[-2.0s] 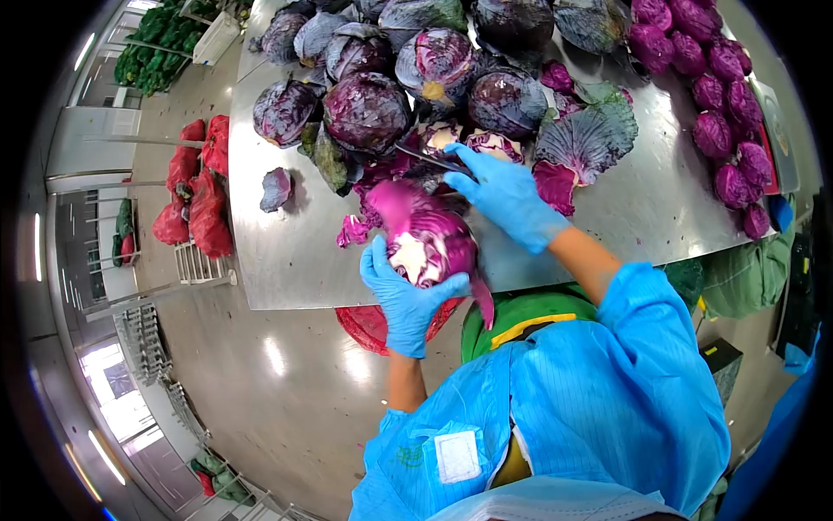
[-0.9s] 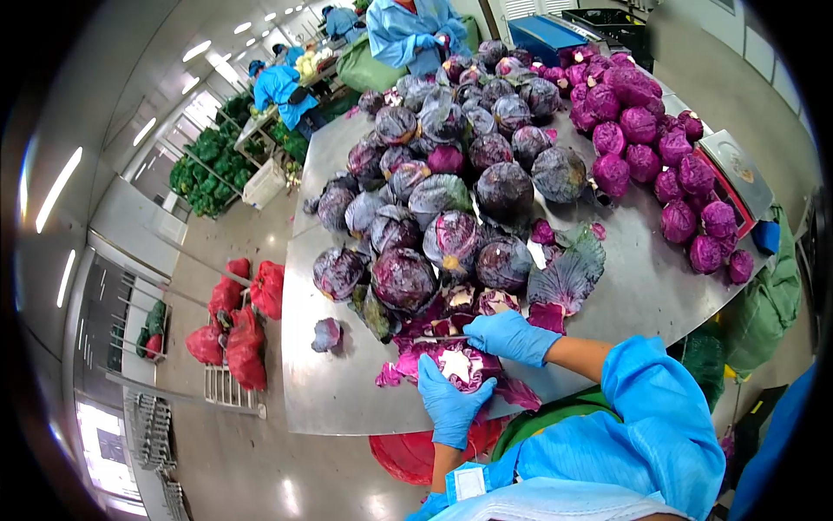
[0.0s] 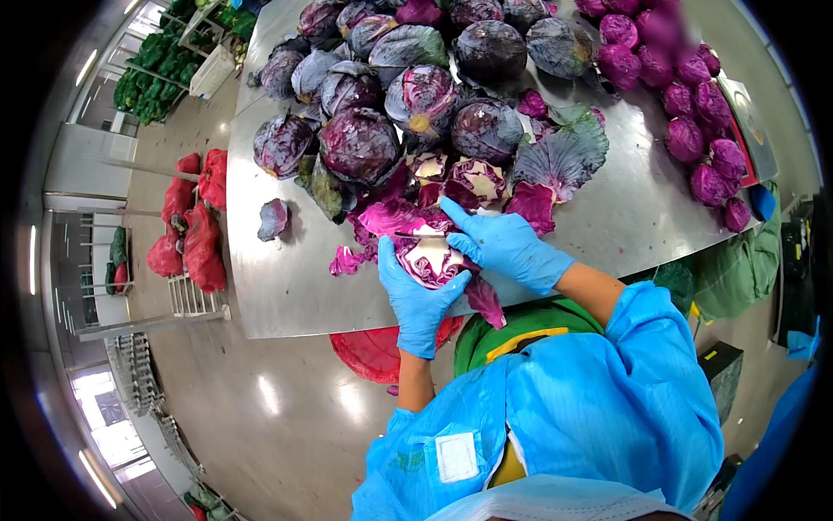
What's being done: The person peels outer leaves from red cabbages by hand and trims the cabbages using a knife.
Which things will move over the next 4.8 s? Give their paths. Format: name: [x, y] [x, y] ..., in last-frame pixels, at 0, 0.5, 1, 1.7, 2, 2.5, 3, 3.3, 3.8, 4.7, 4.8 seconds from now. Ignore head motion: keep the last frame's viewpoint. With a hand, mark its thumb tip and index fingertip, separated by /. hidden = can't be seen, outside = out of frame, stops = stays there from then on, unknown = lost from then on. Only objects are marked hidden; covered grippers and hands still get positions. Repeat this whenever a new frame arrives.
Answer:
partly peeled red cabbage: [436, 253] [445, 246] [449, 234] [414, 283] [427, 273] [455, 257] [470, 242] [434, 261] [440, 253] [441, 260] [437, 271]
knife: [440, 236] [443, 225] [441, 206] [514, 187] [506, 182] [509, 117] [483, 196] [454, 220] [450, 242] [472, 190] [479, 179]
large grey-green cabbage leaf: [561, 154] [561, 154] [561, 154] [561, 154] [561, 154] [594, 157] [585, 154] stops
cut cabbage stem end: [478, 181] [478, 181] [478, 181] [478, 181] [478, 181] [478, 181] [478, 181] [478, 181] [478, 181] [478, 181] [486, 160]
left hand: [464, 277]/[387, 241] [478, 269]/[398, 227] [476, 257]/[404, 212] [420, 289]/[352, 279] [442, 290]/[367, 270] [477, 273]/[401, 241] [496, 259]/[418, 231] [464, 274]/[376, 247] [471, 267]/[393, 237] [466, 282]/[396, 244] [463, 302]/[391, 256]
right hand: [451, 243]/[449, 200] [457, 234]/[456, 194] [450, 210]/[457, 204] [513, 207]/[518, 200] [505, 193]/[509, 171] [505, 132]/[519, 122] [490, 215]/[488, 193] [452, 233]/[452, 201] [462, 253]/[463, 208] [466, 210]/[482, 208] [477, 194]/[486, 178]

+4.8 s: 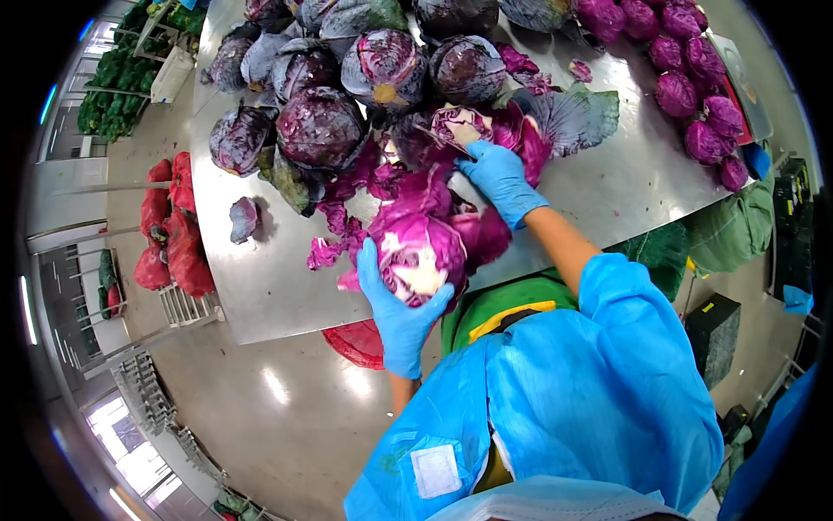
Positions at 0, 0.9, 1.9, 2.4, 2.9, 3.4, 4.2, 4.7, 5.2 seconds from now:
partly peeled red cabbage: [419, 259] [426, 233] [423, 217] [411, 231] [415, 218] [396, 246] [406, 225] [428, 230] [424, 235]
knife: [456, 148] hidden [500, 221] [429, 204] [407, 183] [418, 171] [414, 186] [412, 196] [399, 170]
left hand: [452, 291]/[366, 249] [462, 263]/[371, 230] [447, 222]/[353, 196] [442, 233]/[348, 223] [441, 211]/[356, 202] [411, 261]/[338, 242] [439, 232]/[367, 201] [457, 230]/[391, 213] [458, 233]/[385, 212]
right hand: [455, 166]/[463, 146] [437, 194]/[428, 176] [506, 247]/[484, 240] [450, 211]/[438, 166] [427, 189]/[416, 165] [407, 197]/[413, 186] [414, 218]/[395, 184] [432, 218]/[409, 180] [424, 205]/[401, 167]

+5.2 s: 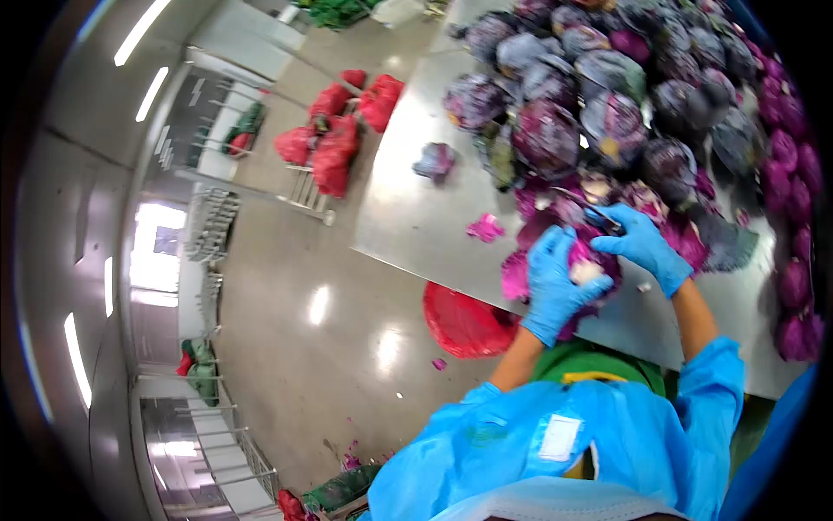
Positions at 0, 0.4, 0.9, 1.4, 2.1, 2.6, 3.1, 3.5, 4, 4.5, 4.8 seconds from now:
partly peeled red cabbage: [582, 264] [584, 259] [591, 264] [563, 263] [572, 260] [587, 282] [610, 278] [598, 302] [598, 306] [599, 310] [576, 296]
knife: [592, 208] [592, 228] [582, 180] [592, 240] [596, 236] [607, 198] [617, 220] [628, 227] [616, 248] [599, 275] [662, 275]
left hand: [604, 280]/[568, 230] [605, 277]/[573, 227] [606, 286]/[586, 230] [580, 283]/[534, 247] [596, 270]/[567, 237] [591, 302]/[566, 272] [625, 301]/[600, 226] [595, 341]/[603, 281] [612, 337]/[568, 267] [608, 338]/[576, 264] [581, 316]/[537, 264]
right hand: [594, 244]/[593, 208] [597, 257]/[592, 219] [594, 193]/[601, 183] [580, 280]/[593, 238] [598, 250]/[598, 228] [597, 232]/[605, 225] [604, 269]/[619, 216] [627, 241]/[631, 232] [645, 282]/[657, 237] [611, 280]/[616, 272] [641, 290]/[656, 252]

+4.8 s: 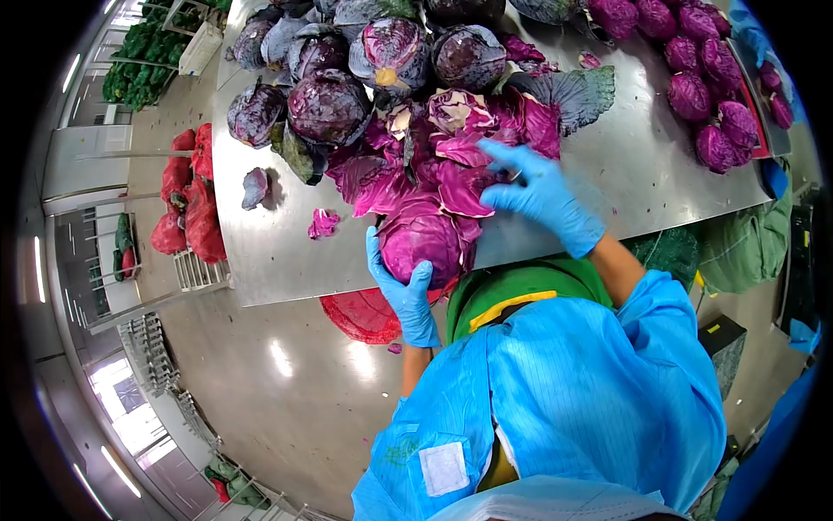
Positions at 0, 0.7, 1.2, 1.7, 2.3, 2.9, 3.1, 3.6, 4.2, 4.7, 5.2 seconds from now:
partly peeled red cabbage: [420, 244] [417, 244] [425, 240] [401, 232] [389, 242] [423, 229] [424, 230] [388, 216] [396, 206] [401, 220] [396, 213]
knife: [501, 169] [481, 130] [413, 224] [428, 219] [535, 121] [432, 209] [421, 192] [468, 184] [393, 184] [428, 130] [432, 165]
left hand: [432, 262]/[368, 235] [431, 259]/[355, 231] [449, 256]/[383, 209] [393, 224]/[355, 208] [343, 253]/[349, 230] [462, 265]/[397, 197] [454, 262]/[388, 197] [398, 232]/[342, 195] [429, 222]/[354, 193] [425, 248]/[353, 204] [421, 231]/[352, 205]
right hand: [482, 200]/[483, 150] [488, 149]/[489, 127] [433, 223]/[414, 201] [427, 245]/[422, 184] [546, 141]/[551, 130] [437, 229]/[431, 177] [427, 204]/[422, 179] [472, 207]/[456, 198] [410, 189]/[403, 151] [427, 149]/[429, 153] [475, 173]/[447, 163]

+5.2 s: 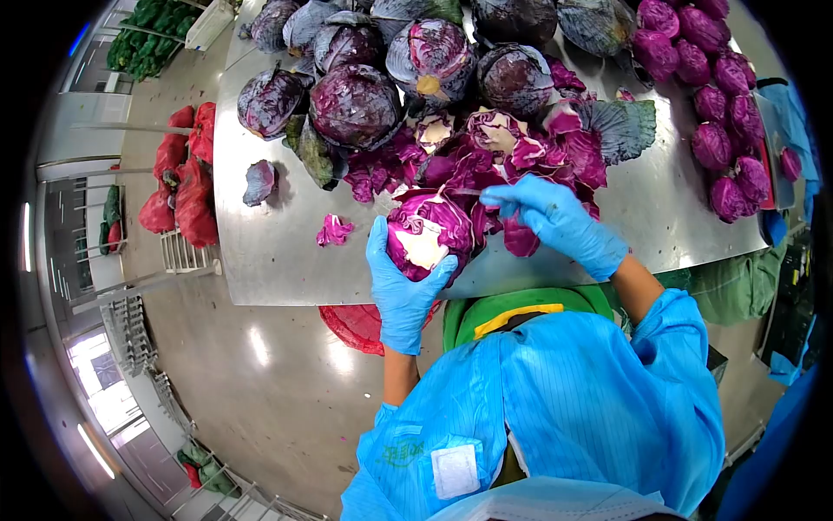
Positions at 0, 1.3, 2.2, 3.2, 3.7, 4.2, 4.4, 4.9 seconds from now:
partly peeled red cabbage: [428, 237] [438, 241] [432, 253] [450, 259] [437, 257] [410, 271] [428, 262] [439, 262]
knife: [475, 193] [447, 194] hidden [475, 233] [467, 252] [452, 231] [444, 229] [464, 173]
left hand: [454, 260]/[380, 222] [463, 270]/[395, 216] [473, 277]/[401, 223] [476, 271]/[410, 239] [461, 270]/[404, 241] [390, 300]/[374, 266] [433, 268]/[387, 246] [450, 275]/[391, 241]
right hand: [518, 207]/[492, 194] [457, 210]/[489, 202] [417, 216]/[402, 184] [474, 267]/[457, 215] [455, 247]/[448, 214] [455, 262]/[449, 189] [445, 268]/[434, 208] [464, 186]/[472, 173]

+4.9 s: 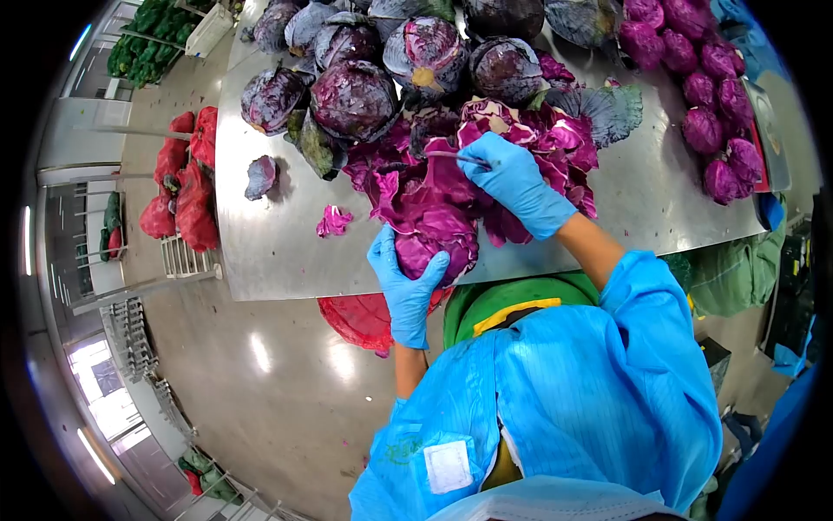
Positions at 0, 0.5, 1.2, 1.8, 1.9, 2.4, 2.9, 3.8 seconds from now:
partly peeled red cabbage: [436, 244] [445, 232] [454, 258] [439, 257] [426, 256] [437, 232] [443, 230] [433, 237]
knife: [458, 156] [463, 187] [527, 118] [528, 121] [574, 103] [452, 213] [488, 220] [466, 215]
left hand: [447, 256]/[389, 223] [466, 246]/[404, 208] [482, 280]/[407, 240] [446, 271]/[392, 241] [412, 262]/[385, 238] [468, 259]/[392, 223] [481, 250]/[396, 223] [413, 247]/[398, 220]
right hand: [459, 168]/[466, 157] [432, 226]/[442, 206] [520, 125]/[530, 110] [507, 131]/[516, 104] [537, 110]/[549, 75] [451, 244]/[454, 204] [469, 226]/[456, 191] [455, 241]/[452, 174]

